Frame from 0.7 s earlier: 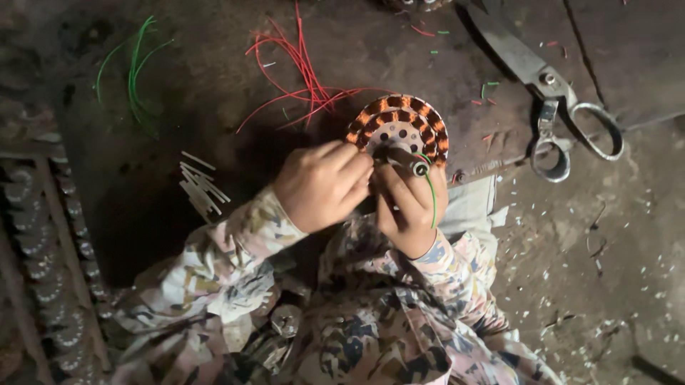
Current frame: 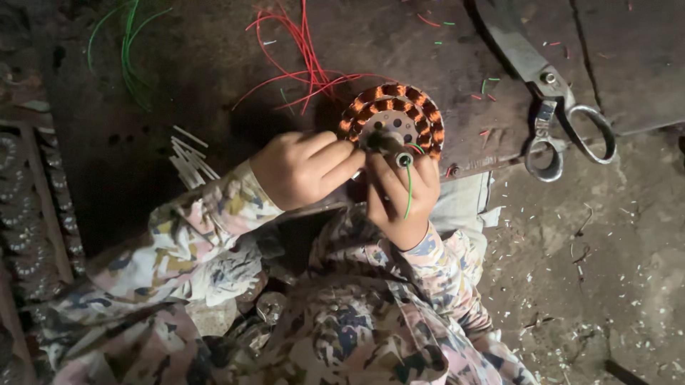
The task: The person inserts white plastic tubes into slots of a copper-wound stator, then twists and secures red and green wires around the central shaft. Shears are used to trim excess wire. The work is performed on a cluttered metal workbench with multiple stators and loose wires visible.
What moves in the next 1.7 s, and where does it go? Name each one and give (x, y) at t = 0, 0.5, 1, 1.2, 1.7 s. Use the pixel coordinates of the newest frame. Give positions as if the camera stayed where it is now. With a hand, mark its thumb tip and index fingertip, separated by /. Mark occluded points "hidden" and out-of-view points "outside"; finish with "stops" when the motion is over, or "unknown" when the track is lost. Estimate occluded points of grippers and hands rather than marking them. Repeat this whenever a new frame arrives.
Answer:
left hand: (353, 171)/(359, 153) (347, 165)/(354, 149) (363, 158)/(360, 154) (350, 155)/(352, 151) (345, 164)/(353, 146)

